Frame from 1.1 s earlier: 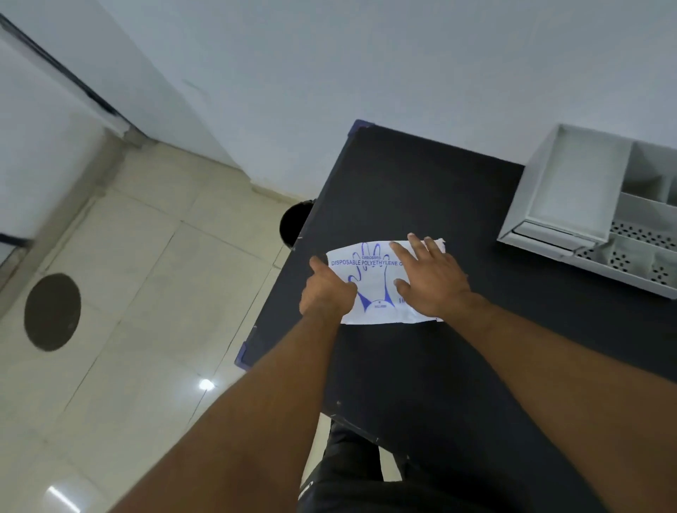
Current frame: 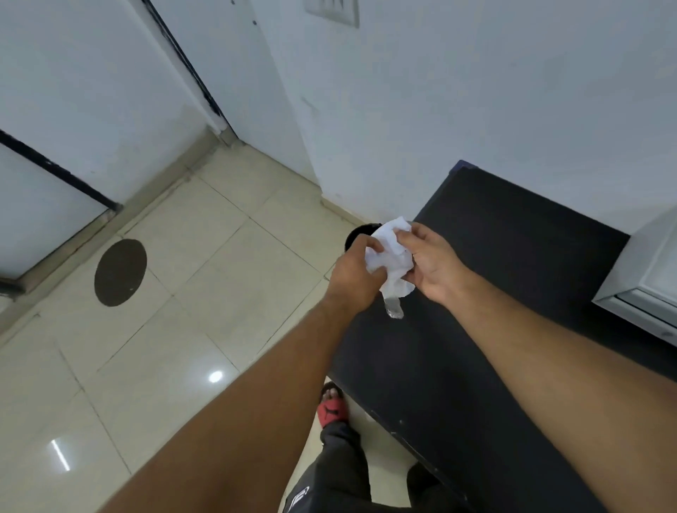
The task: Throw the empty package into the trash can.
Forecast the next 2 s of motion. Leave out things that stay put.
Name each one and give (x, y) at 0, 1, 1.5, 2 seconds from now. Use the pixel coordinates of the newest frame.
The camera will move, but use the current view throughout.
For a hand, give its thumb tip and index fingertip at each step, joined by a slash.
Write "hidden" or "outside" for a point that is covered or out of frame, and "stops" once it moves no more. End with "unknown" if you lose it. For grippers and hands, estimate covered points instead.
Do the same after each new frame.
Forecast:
white disposable glove package: (391, 259) (266, 183) (315, 184) (365, 228)
left hand: (385, 267)/(380, 251) (265, 189)/(272, 197) (305, 184)/(314, 188) (347, 211)/(350, 213)
right hand: (392, 235)/(391, 231) (275, 184)/(262, 175) (315, 186)/(318, 179) (363, 230)/(368, 227)

